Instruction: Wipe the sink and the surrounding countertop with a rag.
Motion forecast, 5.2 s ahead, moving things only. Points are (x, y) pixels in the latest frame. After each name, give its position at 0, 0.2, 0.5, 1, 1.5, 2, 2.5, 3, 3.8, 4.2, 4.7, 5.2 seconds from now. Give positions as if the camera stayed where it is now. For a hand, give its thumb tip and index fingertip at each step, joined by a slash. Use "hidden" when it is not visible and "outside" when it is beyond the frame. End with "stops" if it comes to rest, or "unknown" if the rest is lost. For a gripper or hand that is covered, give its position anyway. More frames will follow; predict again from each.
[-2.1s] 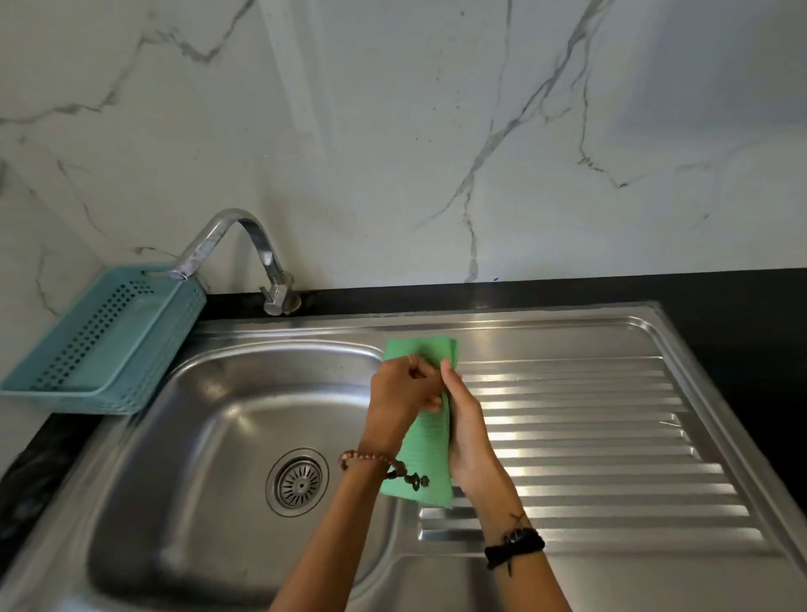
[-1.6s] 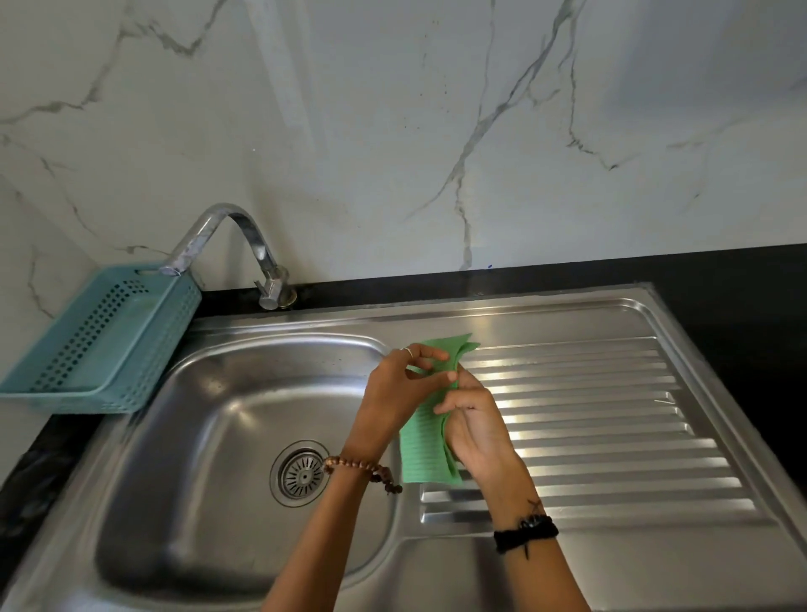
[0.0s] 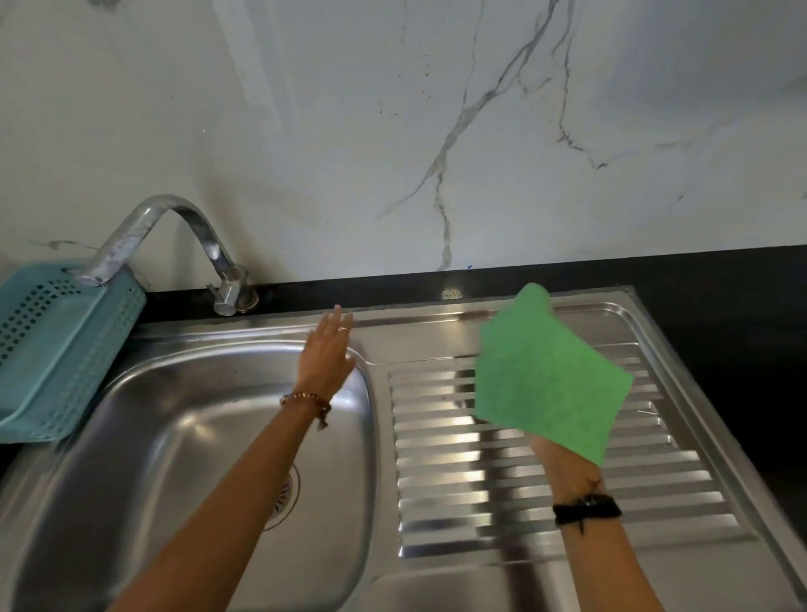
green cleaning cloth: hidden (507, 313) (440, 342) (389, 337) (529, 341) (449, 338) (574, 338) (612, 325) (627, 367) (596, 365) (396, 374) (451, 404)

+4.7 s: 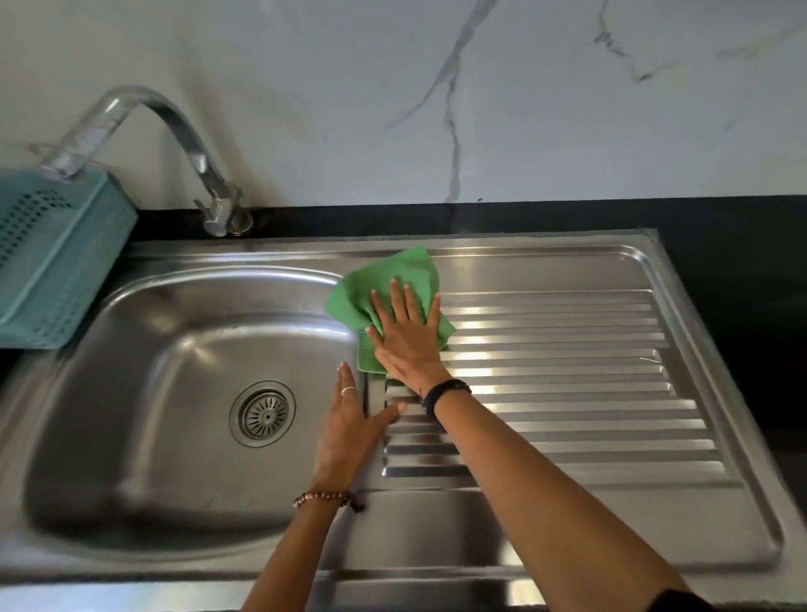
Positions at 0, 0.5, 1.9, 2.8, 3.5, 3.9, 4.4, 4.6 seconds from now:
green cleaning cloth: (392, 307) (445, 339) (510, 349) (547, 361) (649, 399) (585, 386) (402, 384) (449, 390)
left hand: (403, 403)/(341, 360) (464, 414)/(408, 359) (462, 450)/(374, 396) (528, 460)/(462, 385) (570, 487)/(515, 397) (457, 473)/(377, 413) (464, 474)/(357, 415) (465, 472)/(378, 411)
right hand: (369, 324)/(375, 291) (432, 352)/(435, 313) (473, 355)/(499, 321) (519, 376)/(523, 335) (601, 401)/(648, 356) (536, 383)/(562, 342) (376, 413)/(368, 364) (421, 411)/(418, 362)

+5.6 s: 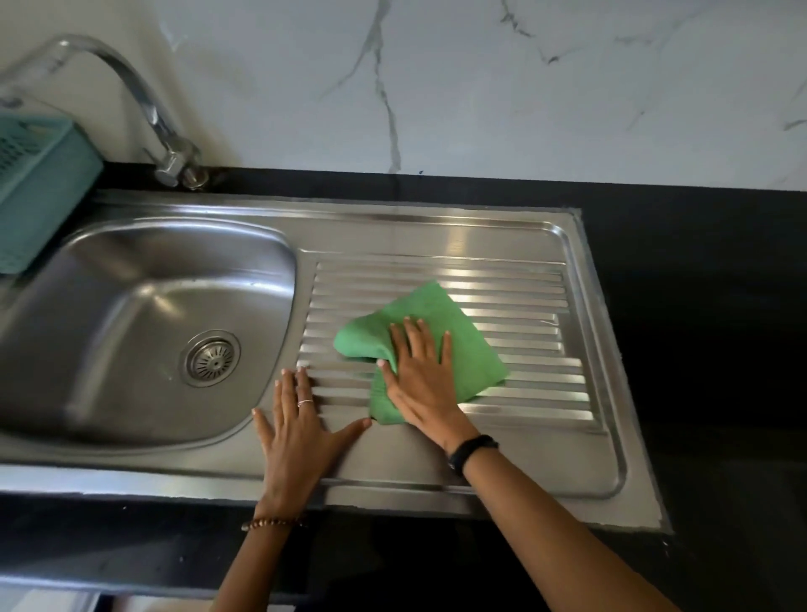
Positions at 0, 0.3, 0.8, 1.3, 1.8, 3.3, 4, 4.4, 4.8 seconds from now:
green cleaning cloth: (422, 351) (329, 338) (505, 365) (536, 399) (322, 370) (362, 392) (511, 423) (583, 463) (553, 470)
left hand: (368, 414)/(294, 363) (365, 418)/(284, 366) (430, 438)/(407, 372) (376, 441)/(334, 374) (301, 459)/(221, 391) (315, 472)/(247, 413) (447, 514)/(423, 436) (437, 514)/(417, 443) (342, 488)/(311, 427)
right hand: (382, 356)/(395, 320) (294, 367)/(288, 326) (471, 380)/(476, 342) (489, 399)/(514, 361) (275, 396)/(285, 349) (317, 428)/(326, 379) (481, 450)/(478, 405) (559, 494)/(563, 442) (515, 510)/(519, 440)

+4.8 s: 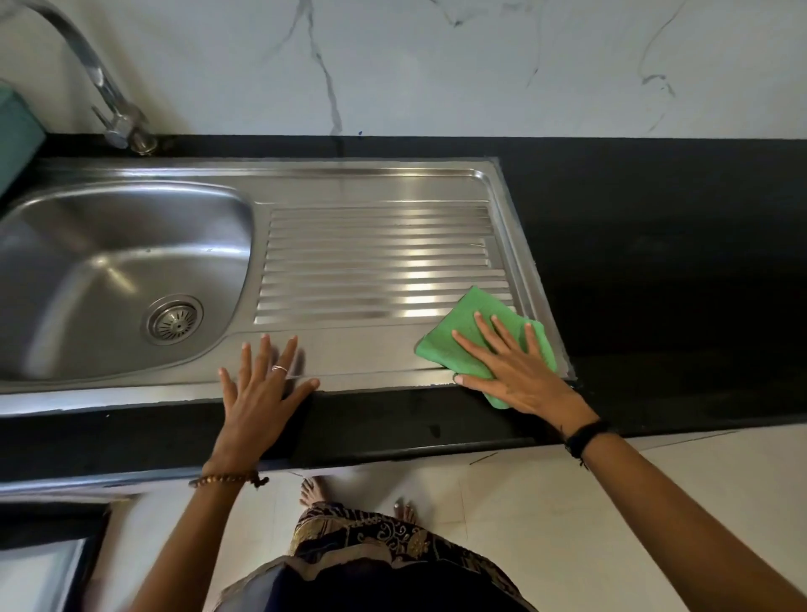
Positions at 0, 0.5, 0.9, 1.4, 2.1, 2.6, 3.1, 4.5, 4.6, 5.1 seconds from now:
green cleaning cloth: (484, 343) (358, 346) (217, 352) (232, 352) (166, 366) outside outside outside outside outside
left hand: (311, 380)/(278, 329) (237, 389)/(188, 339) (137, 385)/(99, 336) (104, 383)/(94, 336) outside/(11, 370) outside outside outside outside outside
right hand: (458, 380)/(457, 326) (322, 380)/(305, 342) (164, 383)/(156, 355) (205, 394)/(187, 368) (134, 403)/(108, 372) outside outside outside outside outside

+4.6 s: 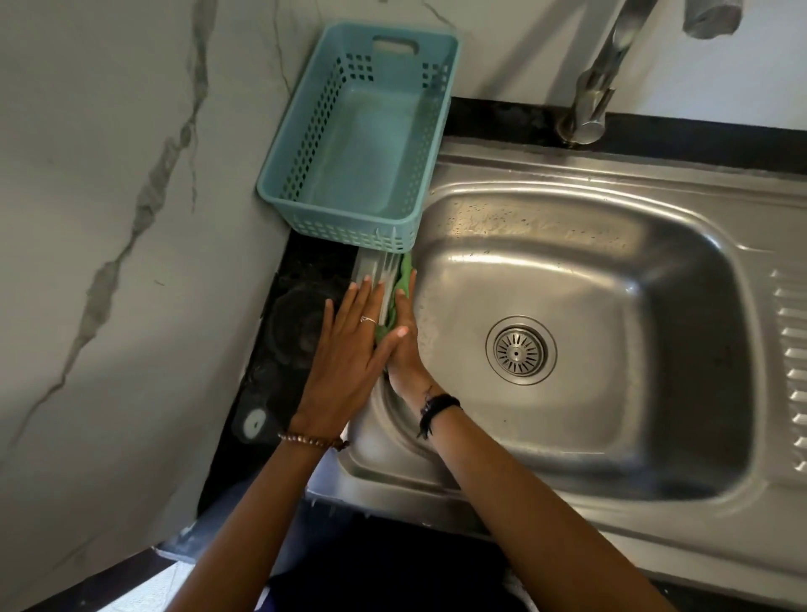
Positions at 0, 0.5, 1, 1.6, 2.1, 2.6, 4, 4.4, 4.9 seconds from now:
green cleaning cloth: (398, 303) (395, 336) (410, 411) (490, 461) (537, 473) (636, 484) (649, 260) (648, 262) (640, 252)
left hand: (398, 322)/(378, 273) (386, 406)/(374, 348) (380, 410)/(381, 355) (434, 456)/(418, 386) (518, 516)/(500, 418) (650, 535)/(587, 438) (778, 466)/(719, 421) (772, 416)/(723, 378) (715, 392)/(679, 336)
right hand: (394, 297)/(403, 273) (402, 303)/(373, 317) (464, 386)/(445, 384) (453, 436)/(463, 437) (510, 448)/(520, 447) (591, 471)/(584, 461) (681, 275)/(657, 283) (674, 268)/(665, 273) (681, 255)/(664, 266)

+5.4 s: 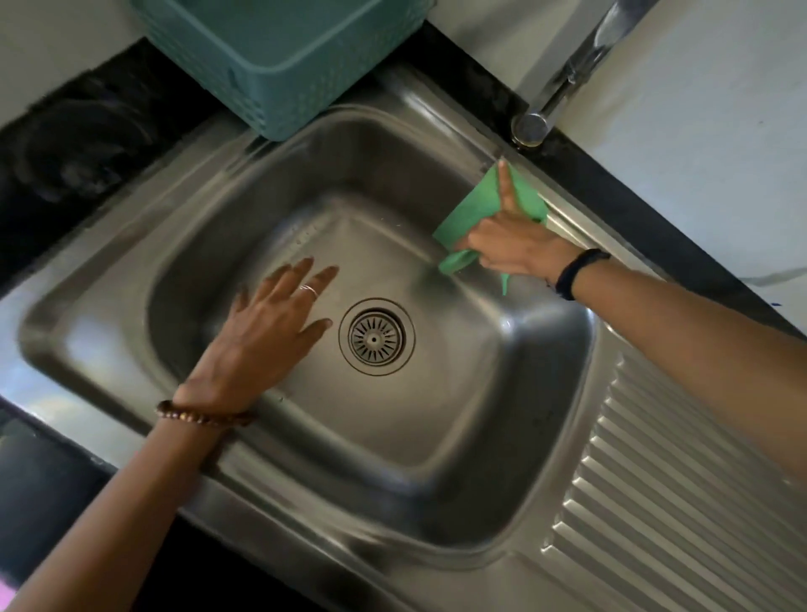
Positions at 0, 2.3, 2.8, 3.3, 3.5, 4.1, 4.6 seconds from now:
green cleaning cloth: (489, 221) (335, 175) (239, 225) (288, 374) (343, 440) (441, 455) (403, 522)
left hand: (333, 315)/(335, 254) (172, 201)/(222, 164) (165, 200)/(211, 162) (177, 314)/(205, 301) (283, 347)/(362, 383) (458, 393)/(394, 458) (436, 479)/(474, 343)
right hand: (486, 245)/(459, 250) (316, 167)/(296, 163) (204, 271)/(203, 217) (360, 337)/(300, 305) (428, 422)/(344, 367) (471, 447)/(447, 389) (481, 474)/(368, 411)

